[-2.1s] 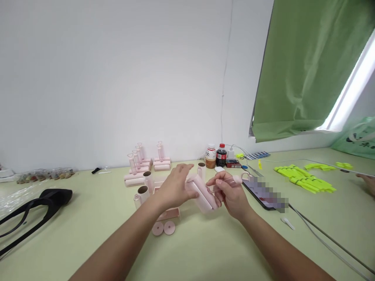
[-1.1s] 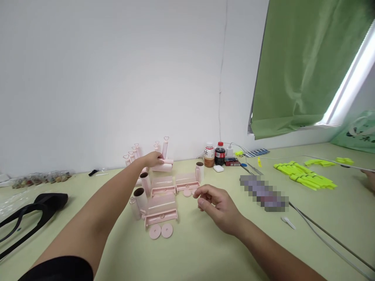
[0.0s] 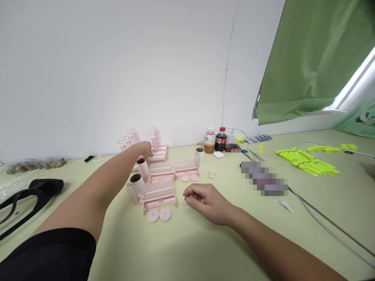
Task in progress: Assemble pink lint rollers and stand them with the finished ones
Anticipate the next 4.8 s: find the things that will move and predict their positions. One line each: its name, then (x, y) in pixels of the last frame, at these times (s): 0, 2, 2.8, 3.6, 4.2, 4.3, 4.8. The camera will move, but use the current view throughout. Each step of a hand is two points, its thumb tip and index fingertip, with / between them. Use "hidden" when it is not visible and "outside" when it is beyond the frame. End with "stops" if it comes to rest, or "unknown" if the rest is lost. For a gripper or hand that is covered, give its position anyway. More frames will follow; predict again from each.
white adhesive roll: (138, 187) (138, 187) (138, 187) (138, 187) (137, 183) (139, 183) (139, 155)
left hand: (164, 157)/(160, 154) (175, 221)/(174, 230) (172, 221)/(172, 230) (170, 217)/(171, 225) (151, 181)/(146, 173) (154, 177)/(147, 169) (145, 151)/(135, 148)

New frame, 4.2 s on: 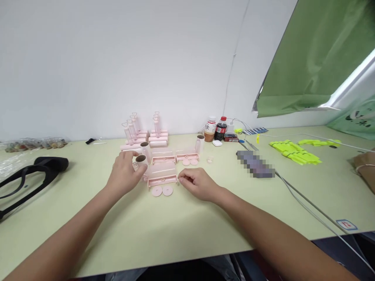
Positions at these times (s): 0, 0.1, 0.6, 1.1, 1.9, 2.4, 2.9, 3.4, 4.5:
white adhesive roll: (141, 163) (143, 164) (146, 135) (198, 170) (187, 177) (186, 183) (186, 183) (189, 174) (189, 174)
round pink end cap: (168, 190) (168, 190) (168, 190) (170, 185) (173, 176) (179, 180) (179, 179) (183, 168) (184, 168)
left hand: (155, 162)/(149, 155) (157, 159)/(150, 152) (152, 132)/(142, 128) (186, 179)/(182, 185) (185, 177)/(181, 178) (190, 182)/(189, 178) (189, 182)/(188, 171) (171, 178)/(173, 182) (176, 195)/(176, 201)
right hand: (192, 179)/(191, 184) (192, 182)/(191, 186) (191, 176)/(188, 174) (202, 178)/(199, 165) (192, 186)/(192, 179) (191, 194)/(189, 185) (190, 192)/(189, 185) (192, 180)/(196, 177) (191, 178)/(194, 174)

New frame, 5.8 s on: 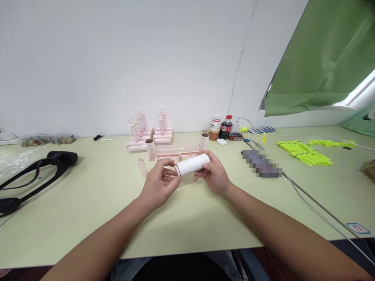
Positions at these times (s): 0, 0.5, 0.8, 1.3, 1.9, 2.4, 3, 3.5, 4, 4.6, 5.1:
white adhesive roll: (193, 165) (193, 165) (191, 165) (196, 161) (180, 180) (188, 190) (182, 180) (172, 176) (170, 176) (175, 179) (177, 182)
round pink end cap: (177, 170) (178, 170) (177, 167) (182, 160) (177, 175) (194, 186) (188, 169) (174, 160) (172, 160) hidden hidden
pink roller frame: (171, 175) (171, 175) (171, 175) (171, 175) (171, 175) (171, 175) (178, 177) (184, 178) (196, 194) (188, 190) (188, 193)
left hand: (190, 177)/(185, 165) (190, 177)/(187, 165) (190, 175)/(185, 162) (199, 194)/(195, 160) (197, 184)/(192, 174) (207, 199)/(201, 190) (198, 186)/(195, 167) (187, 167)/(185, 160) (186, 166)/(185, 164) (192, 172)/(188, 167) (196, 175)/(194, 168)
right hand: (213, 165)/(210, 155) (212, 163)/(209, 155) (210, 163)/(208, 158) (214, 159)/(214, 154) (196, 174)/(190, 181) (202, 165)/(200, 164) (199, 182)/(197, 181) (198, 178)/(192, 169) (201, 176)/(200, 177) (204, 181)/(200, 177) (196, 172)/(200, 176)

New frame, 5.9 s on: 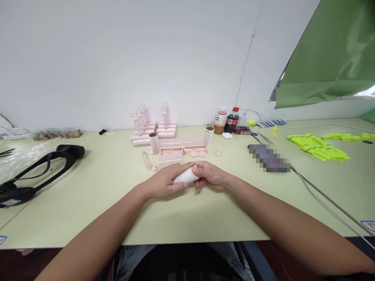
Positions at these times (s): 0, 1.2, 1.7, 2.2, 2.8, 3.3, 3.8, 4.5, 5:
white adhesive roll: (185, 177) (179, 178) (179, 177) (178, 171) (181, 175) (196, 150) (199, 147) (196, 151) (196, 152)
pink roller frame: (193, 173) (190, 175) (189, 175) (186, 172) (187, 183) (192, 158) (193, 154) (189, 158) (189, 159)
clear pink handle: (146, 161) (146, 161) (146, 161) (146, 161) (146, 161) (146, 161) (159, 156) (183, 169) (183, 168)
left hand: (200, 184)/(212, 166) (203, 183)/(192, 180) (202, 185)/(193, 180) (200, 176)/(189, 173) (199, 169)/(203, 174) (159, 154)/(153, 143) (177, 159)/(170, 159) (198, 170)/(192, 172) (197, 170)/(192, 173)
right hand: (203, 171)/(198, 173) (198, 181)/(203, 172) (197, 179)/(203, 172) (197, 172)/(200, 168) (198, 174)/(195, 166) (210, 157)/(208, 150) (211, 155)/(208, 151) (207, 162)/(206, 153) (205, 162)/(206, 153)

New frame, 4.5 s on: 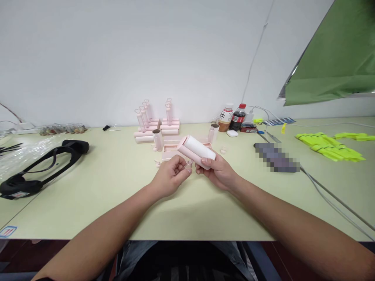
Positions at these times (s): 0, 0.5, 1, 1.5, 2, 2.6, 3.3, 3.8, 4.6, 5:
white adhesive roll: (200, 148) (200, 149) (200, 150) (199, 153) (198, 153) (197, 154) (211, 166) (220, 158) (238, 154) (237, 156)
pink roller frame: (193, 155) (194, 156) (193, 156) (192, 159) (191, 159) (190, 161) (205, 174) (212, 165) (228, 160) (227, 162)
clear pink handle: (187, 166) (187, 164) (187, 164) (187, 166) (185, 166) (185, 167) (192, 178) (195, 173) (205, 164) (204, 168)
pink heart-loop handle cap: (158, 163) (158, 163) (158, 163) (158, 163) (158, 163) (158, 163) (158, 163) (158, 164) (189, 170) (187, 175)
left hand: (202, 168)/(195, 170) (201, 167)/(196, 170) (202, 166)/(196, 170) (201, 164)/(195, 169) (199, 165)/(193, 169) (199, 167)/(193, 169) (208, 173)/(210, 186) (169, 165)/(169, 164) (202, 171)/(196, 180) (201, 175)/(194, 182)
right hand: (211, 159)/(210, 151) (210, 160)/(211, 151) (209, 161)/(211, 153) (208, 163)/(210, 155) (206, 164)/(207, 163) (204, 167)/(206, 171) (203, 176)/(195, 160) (209, 163)/(200, 156) (213, 158)/(211, 161) (212, 162)/(213, 166)

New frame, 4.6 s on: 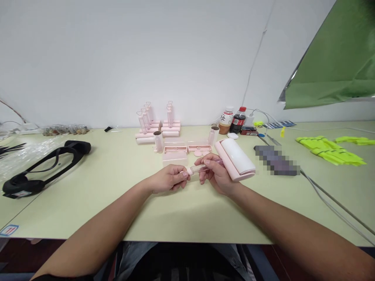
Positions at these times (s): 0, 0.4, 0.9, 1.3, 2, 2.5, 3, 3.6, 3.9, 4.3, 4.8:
white adhesive roll: (238, 157) (237, 158) (238, 158) (236, 152) (235, 152) (235, 158) (200, 143) (181, 158) (182, 157) (184, 155) (187, 150)
pink roller frame: (229, 162) (227, 164) (228, 163) (226, 159) (226, 159) (224, 162) (200, 153) (186, 164) (186, 164) (188, 163) (190, 157)
clear pink handle: (205, 166) (205, 170) (206, 168) (207, 169) (207, 171) (206, 166) (203, 174) (199, 182) (199, 182) (199, 181) (200, 175)
pink heart-loop handle cap: (189, 172) (188, 176) (190, 173) (192, 177) (193, 180) (187, 170) (206, 194) (215, 201) (215, 201) (213, 201) (211, 196)
translucent pink roller cover: (175, 156) (175, 156) (175, 156) (175, 156) (175, 156) (177, 159) (172, 149) (174, 146) (177, 147) (181, 153) (187, 149)
left hand: (202, 173)/(197, 182) (202, 177)/(194, 184) (201, 174)/(194, 182) (205, 175)/(205, 188) (206, 177)/(207, 189) (185, 156)/(186, 153) (183, 151)/(181, 149) (179, 149)/(179, 147) (182, 152)/(184, 149) (190, 159)/(193, 153) (194, 166)/(189, 147)
right hand: (213, 160)/(212, 164) (213, 165)/(213, 168) (213, 161)/(215, 165) (210, 167)/(211, 169) (212, 173)/(212, 170) (207, 170)/(207, 162) (205, 170)/(204, 166) (201, 179)/(201, 181) (200, 179)/(202, 181) (199, 177)/(204, 180) (204, 163)/(201, 171)

